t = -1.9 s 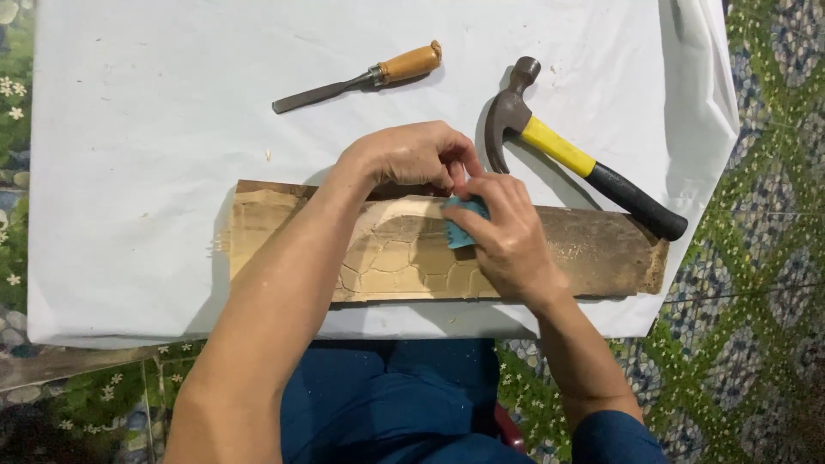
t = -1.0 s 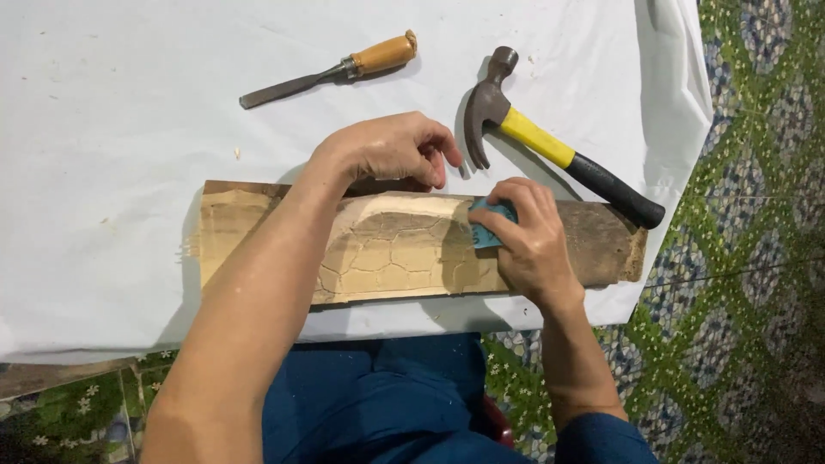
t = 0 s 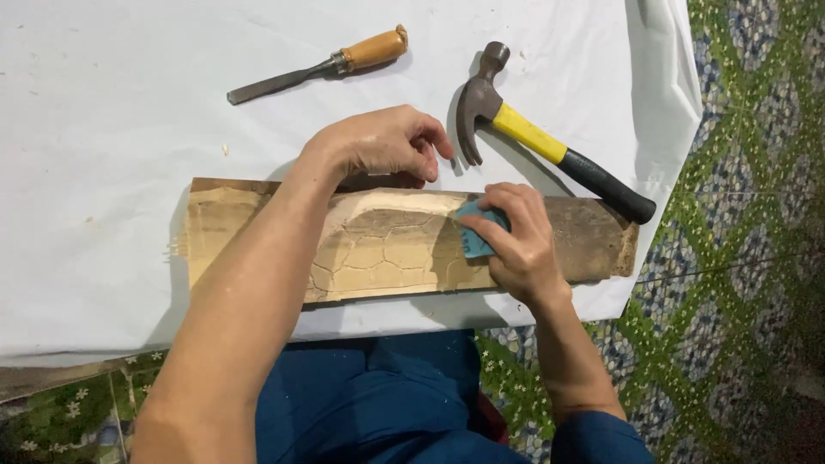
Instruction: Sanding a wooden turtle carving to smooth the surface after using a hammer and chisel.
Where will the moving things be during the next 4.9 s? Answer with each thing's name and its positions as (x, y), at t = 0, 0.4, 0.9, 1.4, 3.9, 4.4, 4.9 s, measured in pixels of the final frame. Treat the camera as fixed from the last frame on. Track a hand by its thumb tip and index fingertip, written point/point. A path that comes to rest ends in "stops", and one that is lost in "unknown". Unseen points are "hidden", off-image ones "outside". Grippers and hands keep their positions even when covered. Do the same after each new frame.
blue sandpaper piece: (481, 229) (469, 222) (463, 220) (417, 217) (382, 208) (359, 231) (335, 261)
right hand: (457, 241)/(460, 223) (452, 234)/(452, 211) (447, 226)/(444, 214) (395, 234)/(401, 209) (375, 207)/(375, 202) (339, 240)/(346, 234) (318, 263)/(326, 252)

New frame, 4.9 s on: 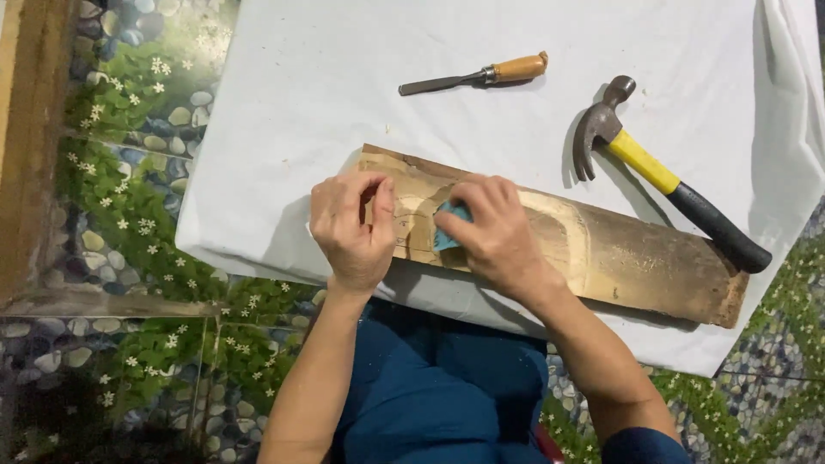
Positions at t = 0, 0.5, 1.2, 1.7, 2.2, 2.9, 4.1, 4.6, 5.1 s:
blue sandpaper piece: (449, 226) (565, 213) (499, 205) (642, 301) (614, 294) (591, 256) (651, 265) (602, 253) (561, 294)
left hand: (389, 178)/(387, 177) (394, 181)/(392, 182) (412, 186)/(408, 187) (478, 221)/(483, 205) (551, 248)/(563, 221) (551, 234)/(561, 216) (536, 205)/(560, 204) (532, 206)/(558, 202) (518, 205)/(548, 198)
right hand: (434, 225)/(443, 216) (574, 215)/(560, 206) (504, 207)/(505, 204) (645, 310)/(637, 289) (629, 295)/(608, 287) (598, 251)/(583, 253) (646, 270)/(640, 254) (597, 249)/(588, 239) (536, 301)/(550, 276)

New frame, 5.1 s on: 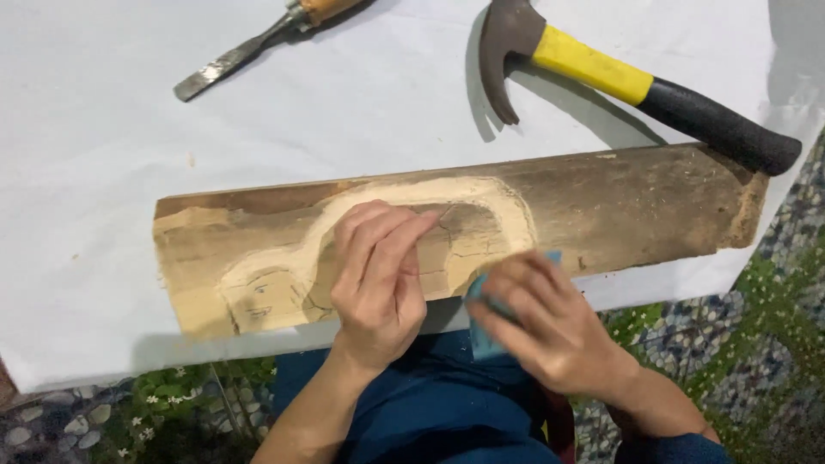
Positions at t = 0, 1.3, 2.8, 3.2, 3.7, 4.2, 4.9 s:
blue sandpaper piece: (496, 313) (437, 307) (496, 203) (529, 217) (569, 285) (459, 305) (462, 301)
left hand: (394, 235)/(429, 218) (361, 253)/(372, 230) (367, 240)/(386, 230) (368, 240)/(388, 230) (275, 280)/(281, 270) (191, 305)/(150, 276) (189, 301)/(155, 271)
right hand: (468, 326)/(477, 295) (435, 312)/(425, 301) (492, 193)/(481, 199) (519, 206)/(505, 213) (560, 275)/(540, 277) (464, 291)/(451, 296) (444, 292)/(447, 285)

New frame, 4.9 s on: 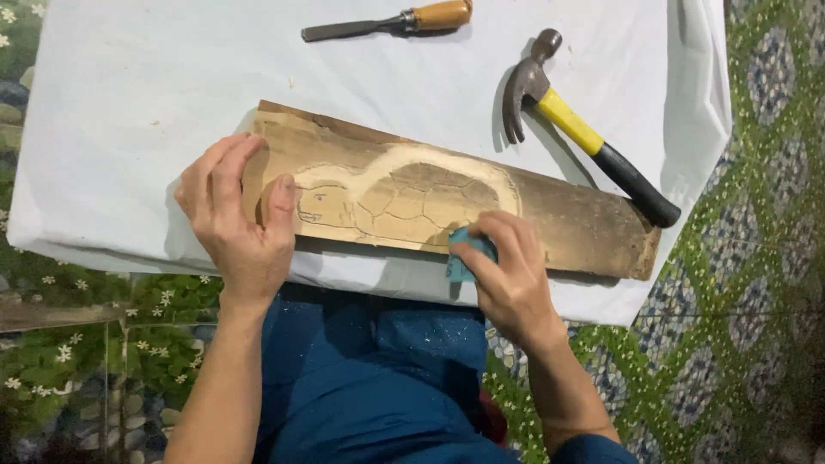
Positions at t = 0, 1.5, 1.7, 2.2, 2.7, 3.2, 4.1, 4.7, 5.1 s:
blue sandpaper piece: (468, 253) (431, 201) (410, 184) (409, 182) (397, 224) (382, 215) (403, 213) (361, 213) (462, 152)
right hand: (453, 246)/(461, 236) (424, 195)/(422, 193) (389, 201)/(403, 179) (386, 215)/(398, 181) (371, 245)/(392, 204) (374, 219)/(373, 210) (384, 223)/(391, 205) (354, 220)/(350, 215) (466, 153)/(456, 155)

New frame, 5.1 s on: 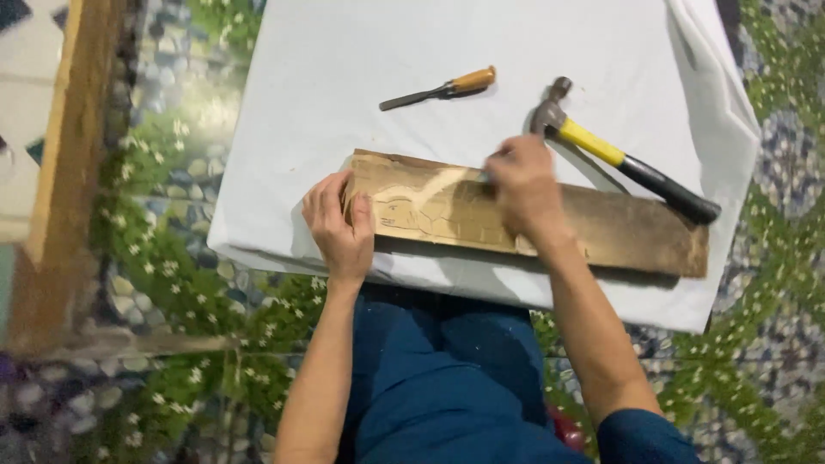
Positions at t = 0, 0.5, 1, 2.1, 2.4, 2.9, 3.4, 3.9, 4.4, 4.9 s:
blue sandpaper piece: (491, 171) (541, 254) (564, 270) (618, 298) (584, 273) (548, 245) (472, 244) (450, 251) (419, 242) (600, 198)
left hand: (360, 191)/(350, 174) (358, 195)/(346, 178) (353, 195)/(351, 179) (355, 195)/(354, 178) (371, 194)/(361, 172) (328, 193)/(321, 178) (319, 197)/(321, 187) (324, 194)/(326, 187) (328, 194)/(327, 188) (333, 198)/(334, 187)
right hand: (494, 172)/(486, 174) (538, 249)/(532, 246) (557, 268)/(552, 263) (608, 297)/(605, 287) (579, 280)/(573, 270) (545, 244)/(538, 245) (477, 246)/(464, 241) (461, 252)/(444, 254) (434, 242)/(415, 244) (610, 207)/(599, 187)

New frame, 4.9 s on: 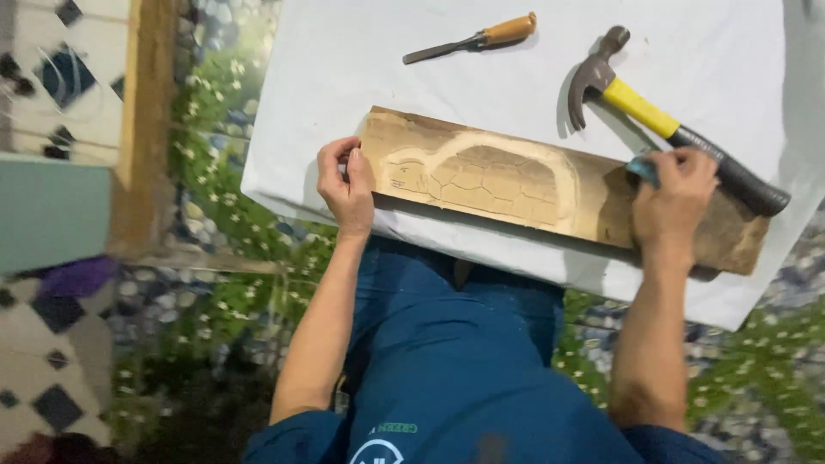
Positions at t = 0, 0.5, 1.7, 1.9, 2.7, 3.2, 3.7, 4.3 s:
blue sandpaper piece: (643, 170) (611, 123) (506, 93) (517, 88) (526, 78) stops
chisel with wooden handle: (472, 41) (472, 41) (472, 41) (472, 41) (472, 41) (472, 41) (477, 27) outside
right hand: (657, 181)/(648, 156) (615, 117)/(613, 113) (525, 99)/(512, 76) (553, 119)/(537, 80) (602, 176)/(598, 162) (679, 129)/(678, 103) (667, 119)/(678, 96) (648, 118)/(660, 100)

